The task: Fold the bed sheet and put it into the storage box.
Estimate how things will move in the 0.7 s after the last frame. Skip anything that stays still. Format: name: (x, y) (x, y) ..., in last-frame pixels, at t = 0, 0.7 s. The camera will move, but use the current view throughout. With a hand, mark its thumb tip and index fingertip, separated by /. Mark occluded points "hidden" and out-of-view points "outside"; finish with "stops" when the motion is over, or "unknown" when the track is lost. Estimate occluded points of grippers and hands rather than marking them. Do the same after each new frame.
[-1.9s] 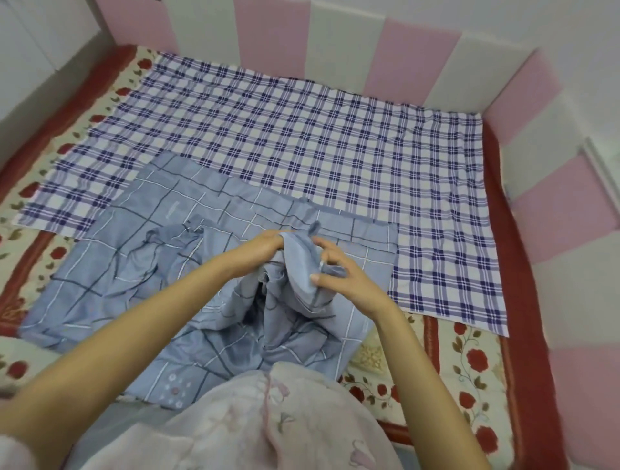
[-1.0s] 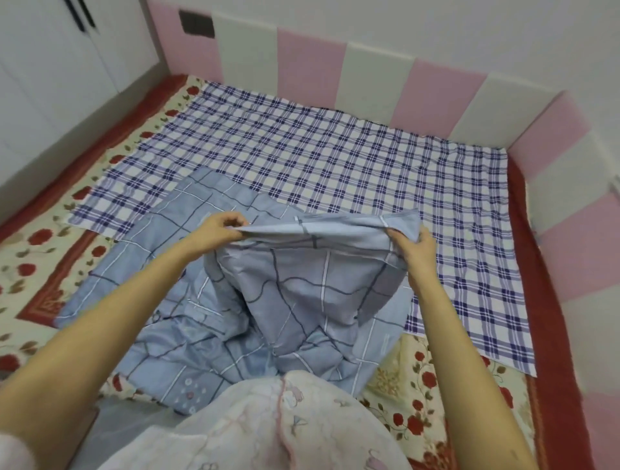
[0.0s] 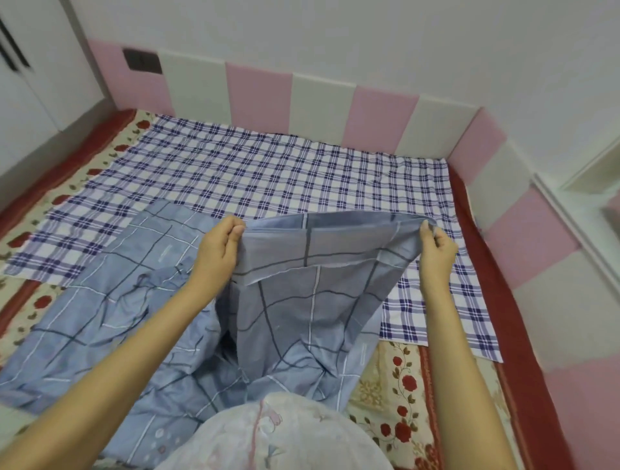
blue grid-patterned bed sheet: (242, 325) (247, 311)
left hand: (238, 223)/(242, 237) (248, 239)/(251, 233)
right hand: (416, 224)/(425, 244) (412, 225)/(404, 233)

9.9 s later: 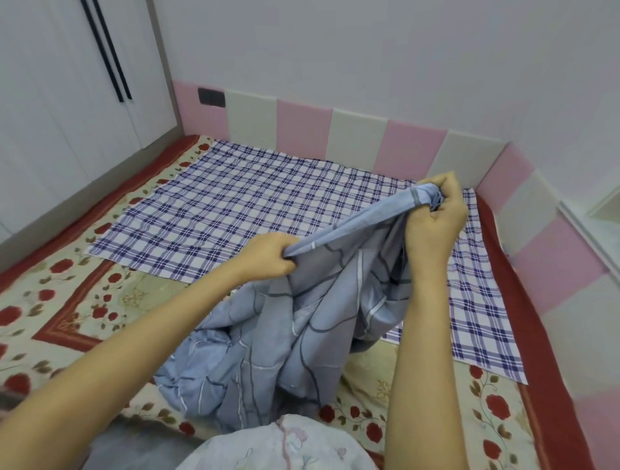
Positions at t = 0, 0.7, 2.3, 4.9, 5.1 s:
blue grid-patterned bed sheet: (295, 325) (280, 287) (319, 265) hidden hidden
left hand: (288, 263)/(283, 258) (293, 221)/(295, 204) (289, 151)/(298, 153) unknown
right hand: (417, 197)/(416, 198) (474, 126)/(476, 111) (465, 212)/(453, 218) unknown

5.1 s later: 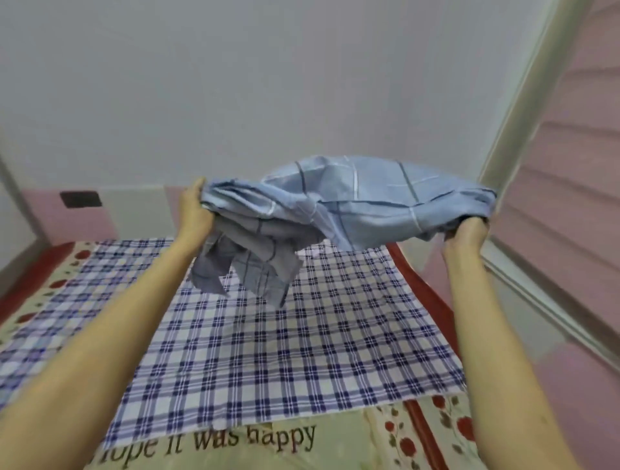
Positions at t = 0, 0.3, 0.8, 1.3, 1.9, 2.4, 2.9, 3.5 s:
blue grid-patterned bed sheet: hidden (326, 306) (291, 392) (284, 414) (316, 407) (339, 433) (359, 460) (376, 458)

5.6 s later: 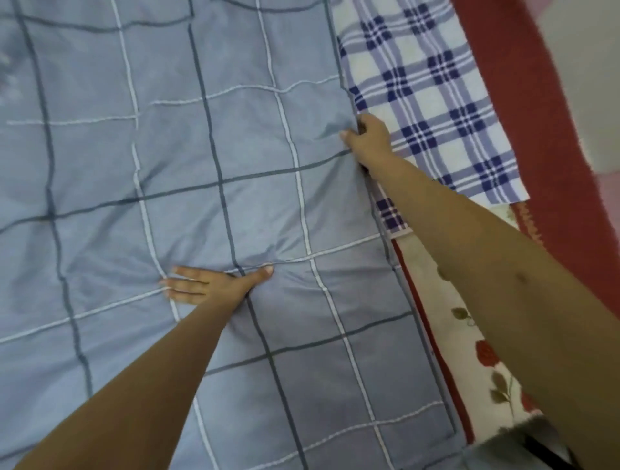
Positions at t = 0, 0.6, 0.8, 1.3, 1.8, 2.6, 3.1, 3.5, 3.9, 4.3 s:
blue grid-patterned bed sheet: (203, 233) (195, 190) (198, 162) (189, 142) (176, 119) (158, 130) (160, 117) (160, 122) (180, 163) (159, 308)
left hand: (272, 254)/(184, 268) (239, 174)/(210, 153) (230, 107)/(199, 83) (227, 104)/(199, 80) (229, 101)/(200, 82) (232, 104)/(198, 82) (230, 101)/(198, 78) (231, 99)/(199, 78) (232, 95)/(197, 72) (283, 413)/(274, 368)
right hand: (343, 133)/(347, 131) (330, 68)/(332, 90) (307, 20)/(311, 37) outside outside outside (258, 68)/(232, 43) (222, 14)/outside (302, 153)/(307, 121) (283, 199)/(302, 167)

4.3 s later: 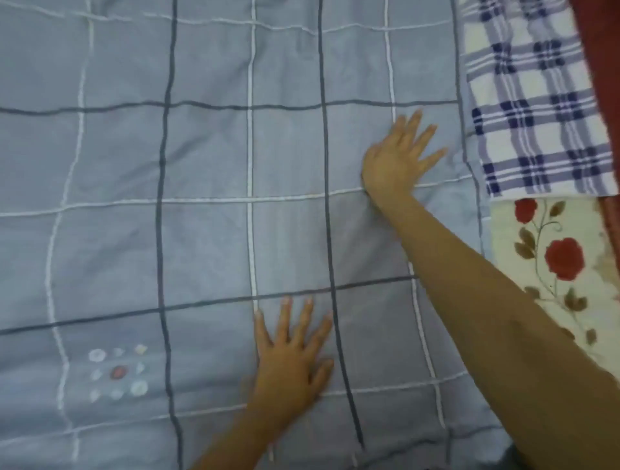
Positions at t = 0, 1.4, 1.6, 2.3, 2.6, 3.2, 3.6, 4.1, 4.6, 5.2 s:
blue grid-patterned bed sheet: (232, 223) (160, 301) (146, 314) (35, 285) outside (5, 320) outside outside outside outside
left hand: (333, 358)/(332, 311) outside outside outside outside outside outside outside outside outside
right hand: (377, 144)/(404, 116) outside outside outside outside (38, 324)/(53, 306) outside outside outside outside

